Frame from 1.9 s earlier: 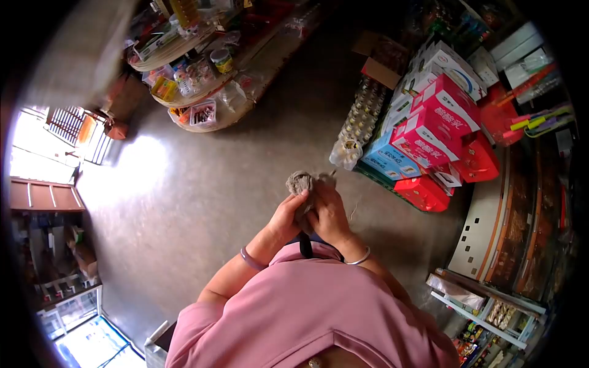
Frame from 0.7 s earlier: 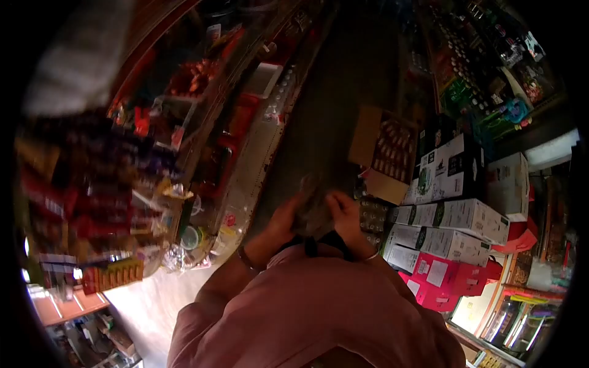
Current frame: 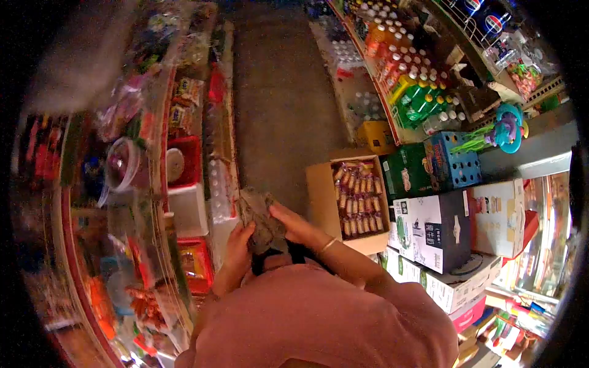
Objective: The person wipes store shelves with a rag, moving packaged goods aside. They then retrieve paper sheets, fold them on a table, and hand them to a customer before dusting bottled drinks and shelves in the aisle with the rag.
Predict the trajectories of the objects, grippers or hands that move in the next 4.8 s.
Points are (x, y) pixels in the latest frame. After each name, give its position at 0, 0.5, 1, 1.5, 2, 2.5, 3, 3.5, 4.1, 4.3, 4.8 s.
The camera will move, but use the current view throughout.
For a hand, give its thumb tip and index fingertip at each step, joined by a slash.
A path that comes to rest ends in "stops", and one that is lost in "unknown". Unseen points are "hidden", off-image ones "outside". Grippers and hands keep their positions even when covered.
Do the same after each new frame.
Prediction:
gray-brown rag: (261, 221) (259, 93) (257, 44) (282, 4) outside outside outside outside outside outside outside
left hand: (252, 223)/(256, 220) (246, 97)/(251, 92) (252, 32)/(264, 35) outside/(287, 0) outside outside outside outside outside outside outside
right hand: (271, 208)/(264, 207) (269, 76)/(266, 82) (324, 29)/(327, 31) (398, 40)/(403, 39) (383, 32)/(388, 33) (384, 36)/(388, 36) (385, 38)/(392, 42) (411, 36)/(415, 38) (400, 42)/(403, 45) (397, 33)/(406, 37) (364, 20)/(372, 17)

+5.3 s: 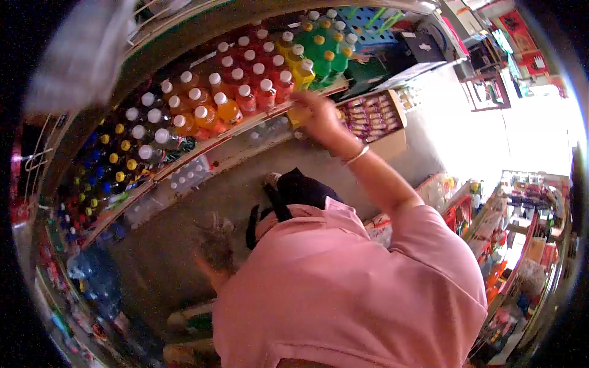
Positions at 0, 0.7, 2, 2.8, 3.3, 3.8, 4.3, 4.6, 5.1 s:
gray-brown rag: (216, 241) (269, 211) (291, 193) (294, 196) (295, 197) (288, 194) (298, 197) (298, 199) (294, 193)
clear drink bottle with white cap: (346, 48) (347, 47) (356, 61) stops
clear drink bottle with white cap: hidden (340, 31) (340, 31) (333, 33) (341, 39) (345, 43) stops
left hand: (207, 237)/(195, 225) (273, 209)/(245, 207) (285, 198)/(272, 188) (278, 200)/(271, 184) (277, 198)/(275, 182) (272, 198)/(273, 183) (280, 198)/(276, 184) (281, 198)/(276, 185) (279, 189)/(274, 177)
right hand: (297, 107)/(293, 100) (346, 44)/(348, 35) (364, 57)/(354, 52) (330, 26)/(330, 13) (345, 34)/(337, 29) (347, 40)/(339, 35) (327, 22)/(323, 15) (330, 26)/(325, 19) (368, 46)/(368, 47)

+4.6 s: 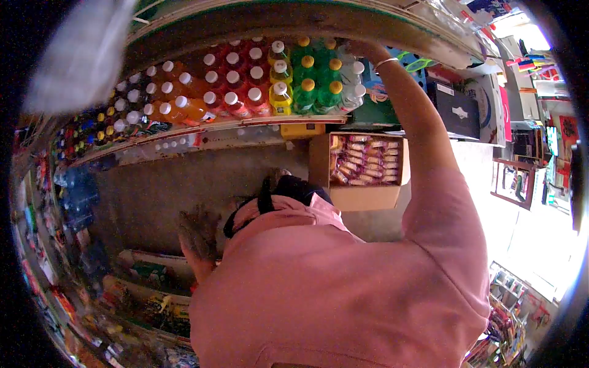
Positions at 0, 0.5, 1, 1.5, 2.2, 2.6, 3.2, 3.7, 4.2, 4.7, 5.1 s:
gray-brown rag: (200, 231) (200, 223) (201, 221) (278, 163) (379, 106) (362, 106) (357, 124) (298, 122) (287, 124) (244, 128) (240, 130)
left hand: (181, 225)/(188, 209) (184, 216)/(190, 201) (191, 218)/(194, 202) (255, 164)/(272, 159) (236, 182)/(243, 176) (224, 192)/(230, 185) (213, 206)/(220, 199) (190, 217)/(197, 210) (195, 222)/(202, 215) (188, 237)/(194, 235) (176, 238)/(181, 232)
right hand: (342, 46)/(340, 36) (380, 86)/(381, 86) (340, 112)/(346, 106) (285, 178)/(281, 156) (380, 119)/(377, 105) (363, 120)/(361, 108) (354, 130)/(366, 118) (295, 117)/(300, 113) (290, 115)/(299, 111) (236, 125)/(242, 117) (250, 121)/(248, 117)

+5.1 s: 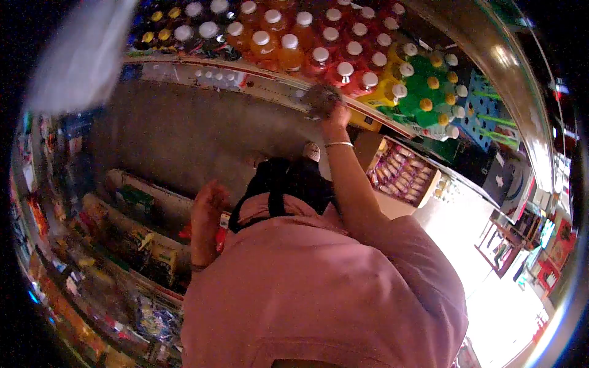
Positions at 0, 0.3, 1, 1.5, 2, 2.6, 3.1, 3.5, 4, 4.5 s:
gray-brown rag: (322, 99) (299, 89) (195, 68) (184, 67) (201, 72) (174, 65) (188, 83) (79, 92) (79, 116) (74, 119)
dark drink bottle with blue cap: hidden hidden hidden (163, 16) (163, 16) (163, 16) (163, 16) (163, 16) (153, 20) (143, 33)
left hand: (211, 192)/(216, 186) (189, 203)/(194, 196) (143, 209)/(149, 204) (108, 181)/(114, 178) (93, 139)/(99, 136) (78, 120)/(82, 119) (70, 119)/(74, 118) (74, 99)/(83, 92) (74, 116)/(81, 114) (68, 119)/(74, 116)
right hand: (338, 96)/(335, 91) (301, 79)/(302, 75) (195, 74)/(204, 64) (176, 67)/(183, 56) (199, 84)/(205, 70) (165, 64)/(174, 63) (188, 75)/(192, 69) (79, 101)/(81, 92) (128, 23)/(132, 13) (122, 24)/(136, 13)

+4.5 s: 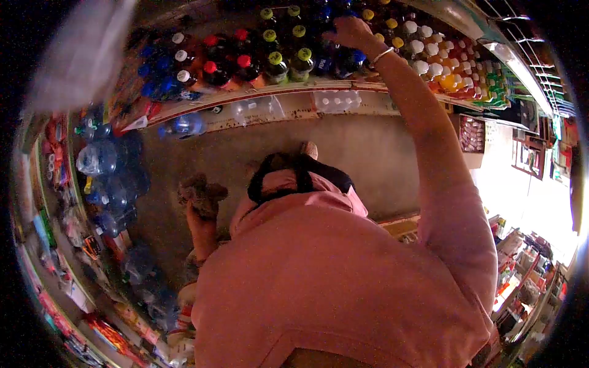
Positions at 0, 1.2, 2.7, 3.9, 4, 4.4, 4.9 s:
gray-brown rag: (202, 194) (212, 200) (220, 217) (226, 180) (225, 177) (218, 176) (220, 181)
dark drink bottle with blue cap: hidden (325, 23) (324, 39) stops
left hand: (190, 198)/(198, 190) (201, 201)/(207, 193) (212, 222)/(219, 212) (209, 182)/(218, 174) (211, 173)/(222, 162) (212, 171)/(222, 159) (200, 183)/(213, 166)
right hand: (324, 37)/(339, 29) (317, 13)/outside (316, 14)/(314, 6) (248, 153)/(238, 146) (243, 176)/(238, 169) (239, 196)/(239, 189) (229, 182)/(211, 164)

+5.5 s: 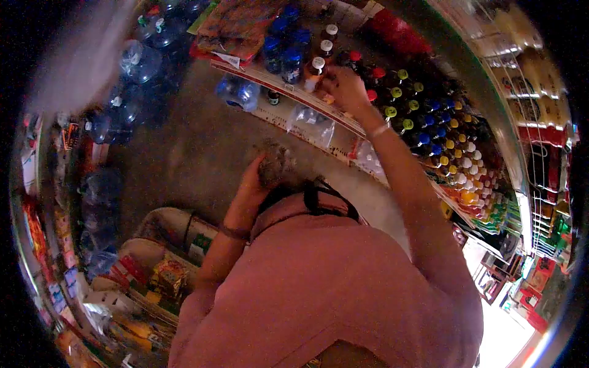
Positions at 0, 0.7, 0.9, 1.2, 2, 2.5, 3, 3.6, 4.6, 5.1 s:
gray-brown rag: (274, 163) (223, 165) (222, 162) (221, 162) (219, 158) (207, 166) (219, 150) (278, 153) (408, 207) (412, 208)
left hand: (263, 156)/(274, 153) (210, 160)/(222, 155) (207, 159)/(218, 155) (207, 157)/(217, 155) (205, 154)/(215, 152) (198, 161)/(209, 159) (212, 164)/(212, 155) (277, 134)/(293, 143) (350, 154)/(352, 157) (360, 160)/(361, 163)
right hand: (326, 86)/(326, 69) (320, 66)/(319, 57) (320, 64)/(316, 59) (314, 64)/(312, 60) (272, 48)/(267, 34) (263, 51)/(272, 40) (249, 60)/(258, 47) (279, 150)/(278, 126) (411, 200)/(414, 179) (419, 200)/(418, 183)

